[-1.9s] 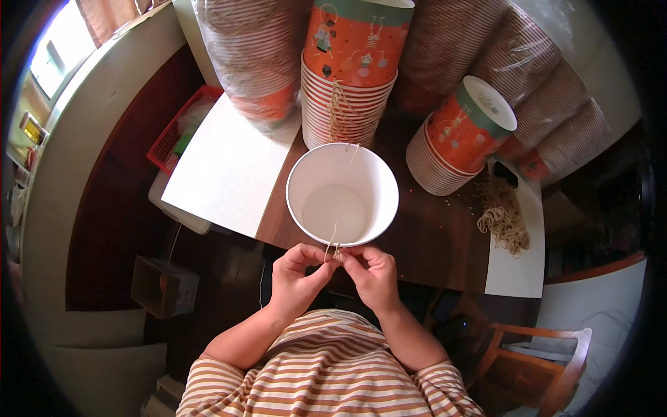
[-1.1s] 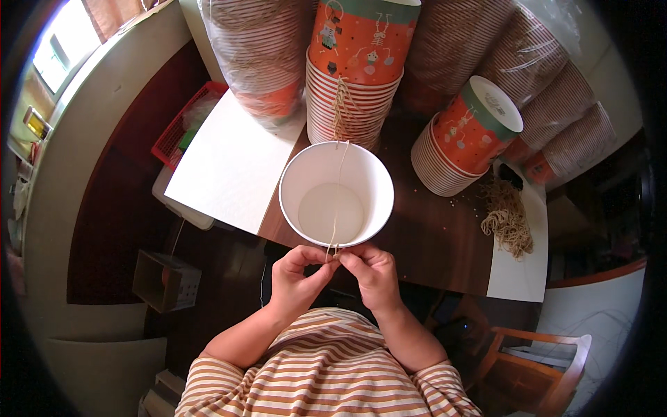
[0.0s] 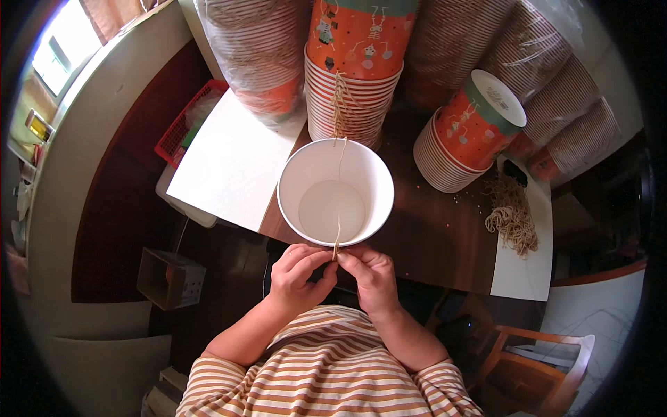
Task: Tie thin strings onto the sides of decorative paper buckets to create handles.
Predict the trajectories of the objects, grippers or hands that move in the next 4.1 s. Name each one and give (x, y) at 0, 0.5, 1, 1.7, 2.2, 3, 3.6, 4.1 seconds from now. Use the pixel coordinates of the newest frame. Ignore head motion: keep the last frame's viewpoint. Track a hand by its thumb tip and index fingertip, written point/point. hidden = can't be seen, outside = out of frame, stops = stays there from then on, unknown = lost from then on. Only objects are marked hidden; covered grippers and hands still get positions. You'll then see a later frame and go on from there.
thin tan string: (339, 224) (340, 226) (334, 227) (333, 226) (329, 217) (312, 217) stops
left hand: (329, 262)/(330, 254) (326, 263)/(323, 259) (318, 258)/(321, 258) (322, 257)/(324, 258) (325, 266)/(318, 261) (312, 265)/(308, 260) (328, 265)/(331, 254) (326, 269)/(332, 260)
right hand: (342, 255)/(334, 248) (346, 250)/(333, 247) (340, 249)/(333, 248) (348, 244)/(349, 246) (333, 264)/(329, 259) (345, 244)/(340, 246) (335, 256)/(337, 252) (333, 259)/(334, 254)

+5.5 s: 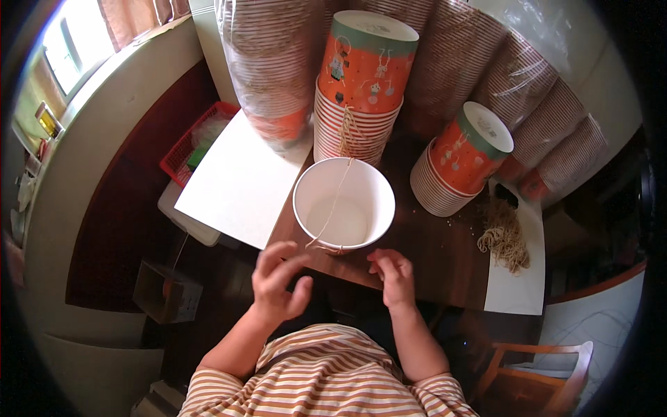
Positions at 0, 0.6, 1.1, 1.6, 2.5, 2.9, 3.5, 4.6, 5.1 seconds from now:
orange and green paper bucket: (343, 205) (348, 243) (382, 227) (441, 171) (387, 27) (364, 53) (363, 60) stops
thin tan string: (328, 217) (321, 260) (341, 289) (365, 218) (343, 113) (341, 136) stops
left hand: (306, 274)/(305, 256) (311, 211)/(313, 201) (317, 203)/(309, 174) (352, 249)/(360, 241) (330, 203)/(332, 182) (331, 189)/(331, 171) (336, 199)/(336, 184) (335, 199)/(336, 187) (334, 198)/(333, 189)
right hand: (377, 251)/(371, 255) (417, 227)/(403, 224) (434, 240)/(442, 223) (468, 231)/(476, 226) (438, 35)/(444, 21) (397, 37)/(397, 24) (397, 47)/(395, 33) (402, 76)/(396, 41) (475, 132)/(484, 115)

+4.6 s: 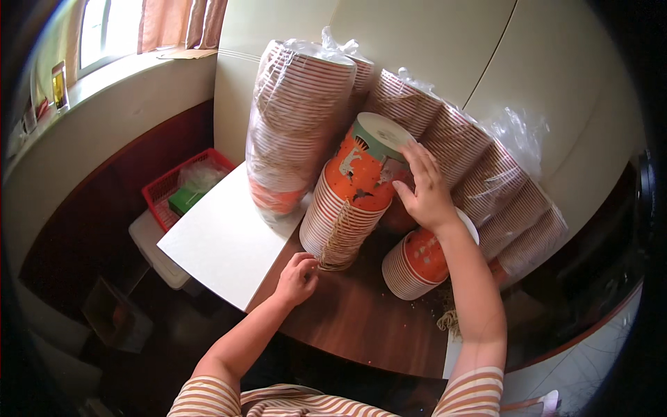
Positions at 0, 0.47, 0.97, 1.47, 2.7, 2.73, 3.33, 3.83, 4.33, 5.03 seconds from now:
orange and green paper bucket: (434, 250) (436, 244) (447, 237) (459, 255) (376, 315) stops
thin tan string: hidden hidden hidden hidden hidden hidden (438, 319) (519, 276) (427, 324) (360, 375)
left hand: (315, 274)/(317, 263) (314, 273)/(315, 264) (312, 274)/(315, 266) (313, 275)/(315, 268) (340, 287)/(344, 268) (343, 286)/(345, 269) (308, 300)/(310, 296) (313, 308)/(315, 304) (333, 353)/(339, 352) (353, 374)/(354, 378)
right hand: (401, 181)/(403, 151) (449, 230)/(459, 217) (465, 234)/(473, 229) (504, 284)/(502, 277) (437, 323)/(438, 321) (440, 321)/(441, 319) (438, 296)/(438, 294) (556, 239)/(553, 244) (416, 369)/(416, 365) (369, 379)/(367, 373)

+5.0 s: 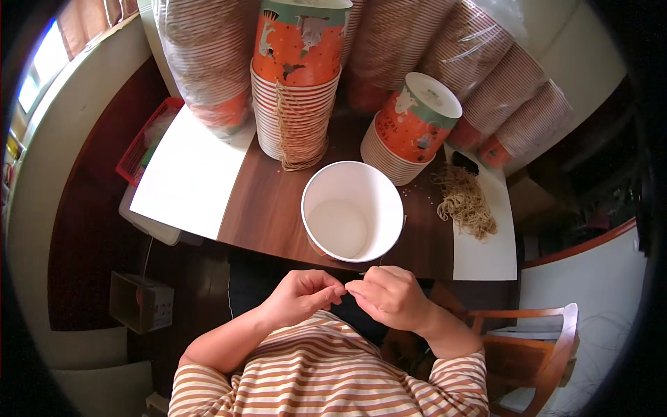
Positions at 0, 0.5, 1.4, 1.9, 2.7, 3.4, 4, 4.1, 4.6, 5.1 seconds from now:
orange and green paper bucket: (351, 212) (351, 212) (351, 212) (351, 212) (351, 215) (361, 221) (368, 220) (372, 216) (375, 208) (375, 208)
thin tan string: (347, 289) (347, 293) (355, 274) (326, 191) (317, 184) (328, 206) (323, 251) (326, 250) (339, 253) (344, 251)
left hand: (339, 289)/(343, 293) (339, 294)/(342, 295) (333, 287)/(343, 278) (295, 188)/(300, 180) (301, 187)/(306, 180) (300, 207)/(303, 211) (306, 263)/(311, 267) (308, 266)/(312, 267) (322, 268)/(333, 246) (330, 265)/(340, 251)
right hand: (359, 293)/(352, 286) (353, 292)/(353, 289) (360, 281)/(360, 277) (326, 192)/(328, 196) (324, 185)/(325, 187) (340, 203)/(337, 200) (317, 278)/(315, 269) (321, 276)/(323, 270) (335, 268)/(338, 265) (338, 269)/(342, 266)

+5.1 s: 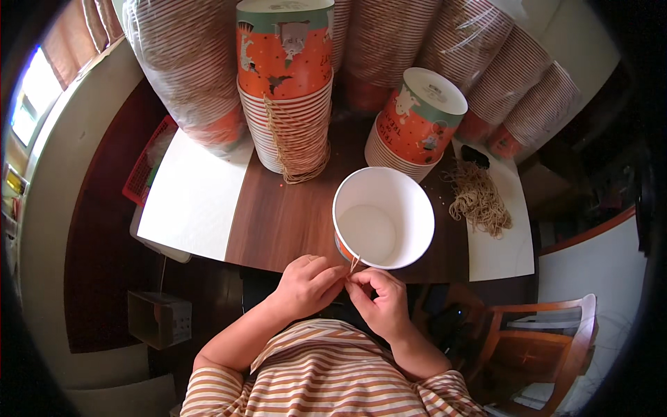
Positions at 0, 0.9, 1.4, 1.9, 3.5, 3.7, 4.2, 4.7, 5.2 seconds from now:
orange and green paper bucket: (382, 218) (383, 218) (371, 216) (354, 207) (367, 208) (366, 208) (365, 207) stops
left hand: (340, 281)/(349, 266) (347, 280)/(360, 264) (341, 279)/(340, 276) (345, 269)/(346, 272) (336, 270)/(340, 261) (335, 269)/(342, 260) (331, 269)/(331, 264) stops
right hand: (347, 285)/(352, 281) (352, 285)/(357, 282) (353, 277)/(355, 272) (352, 263)/(343, 259) (352, 261)/(343, 258) (353, 261)/(343, 258) (354, 261)/(346, 257) (350, 259)/(343, 257) (355, 256)/(349, 257)

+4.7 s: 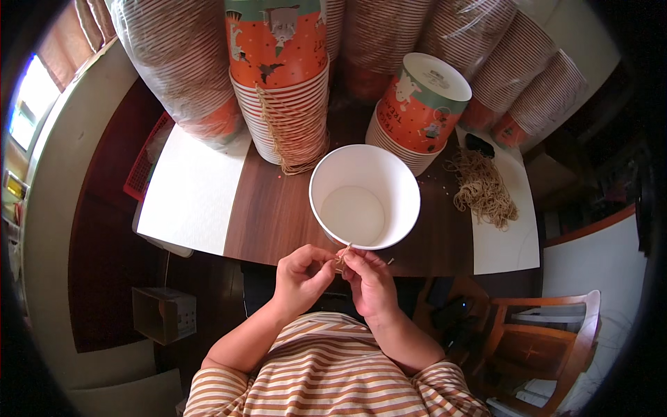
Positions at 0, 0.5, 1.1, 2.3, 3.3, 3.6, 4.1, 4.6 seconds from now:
orange and green paper bucket: (365, 197) (364, 193) (363, 193) (363, 191) (368, 192) (365, 188) stops
thin tan string: (341, 261) (342, 254) (340, 256) (346, 256) (348, 272) (349, 275) (350, 278) (333, 272)
left hand: (331, 262)/(331, 262) (329, 258)/(333, 258) (333, 258)/(335, 254) (336, 271)/(339, 271) (342, 288)/(342, 290) (343, 290)/(343, 292) (343, 290)/(342, 294) (315, 307)/(324, 310)
right hand: (350, 252)/(343, 250) (355, 249)/(349, 250) (350, 253)/(346, 250) (347, 260)/(342, 259) (354, 244)/(348, 242) (356, 237)/(349, 237) (361, 233)/(352, 235) (372, 252)/(374, 240)

